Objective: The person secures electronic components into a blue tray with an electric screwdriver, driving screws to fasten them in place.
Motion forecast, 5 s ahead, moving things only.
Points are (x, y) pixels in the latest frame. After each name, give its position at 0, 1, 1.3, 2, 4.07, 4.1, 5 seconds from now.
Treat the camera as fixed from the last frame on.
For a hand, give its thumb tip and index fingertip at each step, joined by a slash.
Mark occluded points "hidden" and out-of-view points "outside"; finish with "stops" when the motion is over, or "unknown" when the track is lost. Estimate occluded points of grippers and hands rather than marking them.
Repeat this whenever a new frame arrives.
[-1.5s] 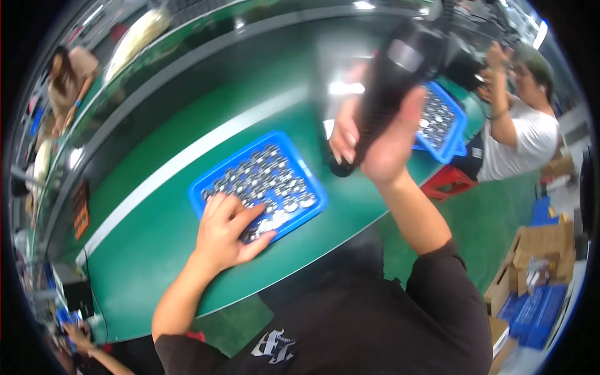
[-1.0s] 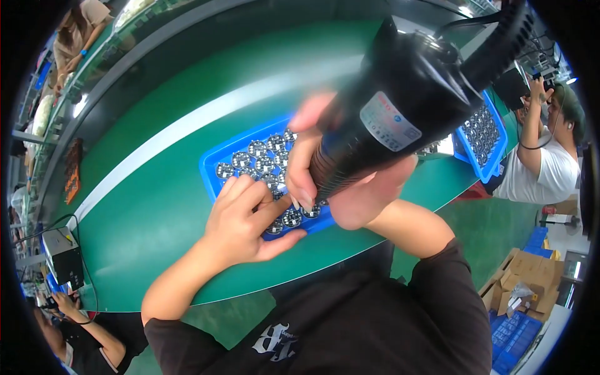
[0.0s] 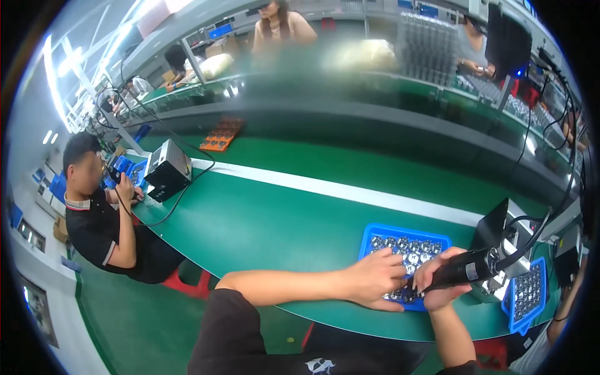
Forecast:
black electric screwdriver: (461, 269) (538, 313) (551, 296) (546, 273) (494, 253) (493, 251) (489, 250)
left hand: (397, 307)/(398, 284) (372, 295)/(383, 275) (368, 301)/(382, 277) (363, 299)/(375, 278) (373, 308)/(390, 274) (375, 306)/(391, 274) (385, 277)/(389, 271)
right hand: (471, 292)/(444, 255) (546, 328)/(540, 279) unknown

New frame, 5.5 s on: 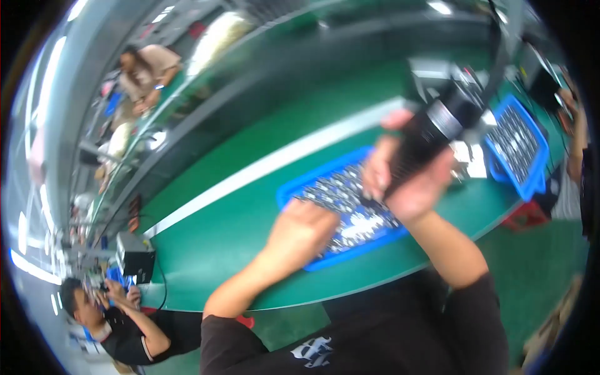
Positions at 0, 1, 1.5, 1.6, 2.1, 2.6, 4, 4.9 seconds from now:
black electric screwdriver: (427, 136) (425, 138) (415, 145) (415, 147) (411, 156) (393, 163) (366, 181) (498, 124)
left hand: (329, 229)/(330, 224) (335, 229)/(333, 225) (335, 229)/(332, 222) (332, 231)/(328, 225) (341, 275)/(335, 233) (341, 278)/(334, 235) (345, 278)/(337, 233) (338, 269)/(325, 234)
right hand: (463, 154)/(378, 119) (462, 155)/(373, 117) (454, 162)/(364, 123) (454, 164)/(361, 123) (475, 168)/(353, 143) (444, 180)/(338, 156) (396, 219)/(330, 170) (541, 133)/(457, 94)

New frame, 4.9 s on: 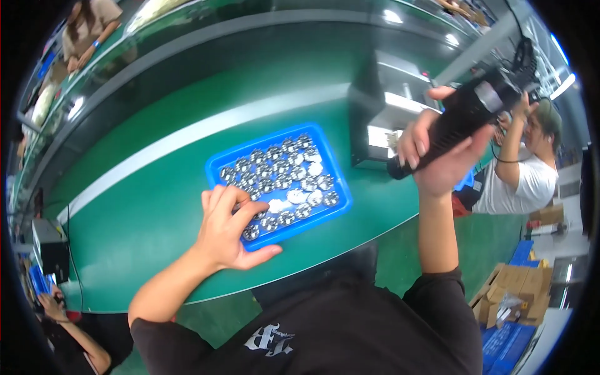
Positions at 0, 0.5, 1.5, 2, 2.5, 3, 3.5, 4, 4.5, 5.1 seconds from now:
black electric screwdriver: (461, 117) (320, 134) (309, 165) (489, 123) (458, 108) (370, 114) (310, 133) (306, 138) (227, 161) (502, 124)
left hand: (276, 248)/(261, 209) (276, 252)/(265, 209) (286, 253)/(262, 222) (280, 255)/(267, 202) (264, 247)/(244, 218) (268, 247)/(258, 218) (269, 245)/(254, 218) (271, 246)/(258, 218) (260, 237)/(258, 213) (261, 236)/(256, 218)
right hand: (498, 131)/(428, 86) (367, 155)/(255, 136) (337, 214)/(257, 161) (516, 148)/(447, 71) (484, 101)/(440, 88) (418, 151)/(280, 97) (331, 155)/(255, 128) (331, 163)/(254, 130) (244, 211)/(220, 161) (531, 148)/(472, 91)

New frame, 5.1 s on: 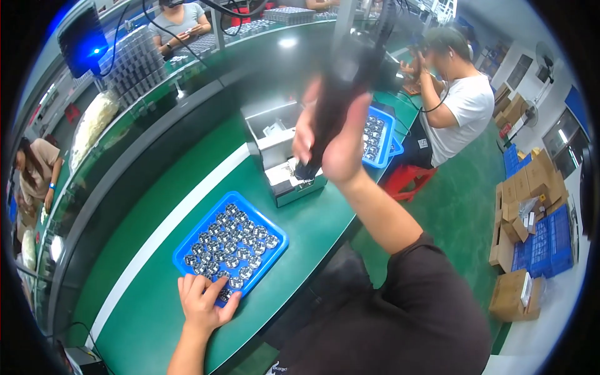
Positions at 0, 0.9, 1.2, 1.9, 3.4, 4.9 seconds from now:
black electric screwdriver: (334, 103) (260, 171) (203, 205) (195, 229) (336, 107) (197, 228)
left hand: (236, 294)/(224, 282) (247, 285)/(232, 278) (237, 290)/(219, 284) (236, 292)/(218, 286) (232, 293)/(215, 284) (236, 301)/(214, 295)
right hand: (371, 98)/(298, 99) (292, 158)/(227, 142) (239, 198)/(172, 190) (216, 233)/(177, 238) (358, 99)/(311, 100) (212, 239)/(173, 236)

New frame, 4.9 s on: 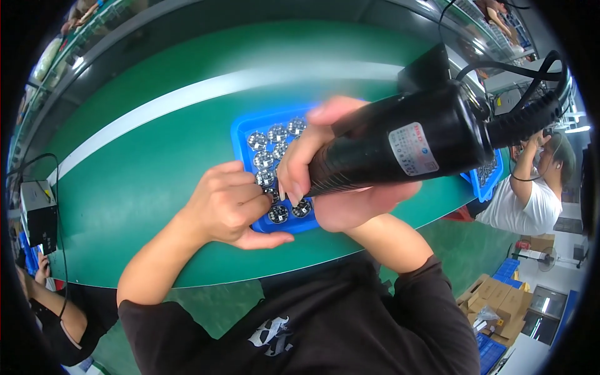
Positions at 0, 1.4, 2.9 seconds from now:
black electric screwdriver: (394, 145) (552, 187) (381, 159)
left hand: (284, 231)/(258, 208) (262, 230)/(255, 198) (266, 228)/(259, 199)
right hand: (433, 195)/(294, 107) (564, 216)/(547, 152) (441, 210)/(320, 110)

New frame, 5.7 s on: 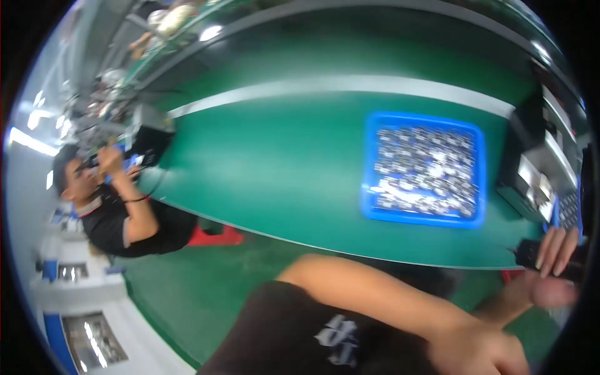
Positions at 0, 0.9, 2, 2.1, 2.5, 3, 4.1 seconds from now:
black electric screwdriver: (548, 260) (500, 114) (481, 123) (490, 130) (548, 160) (560, 251) (546, 256)

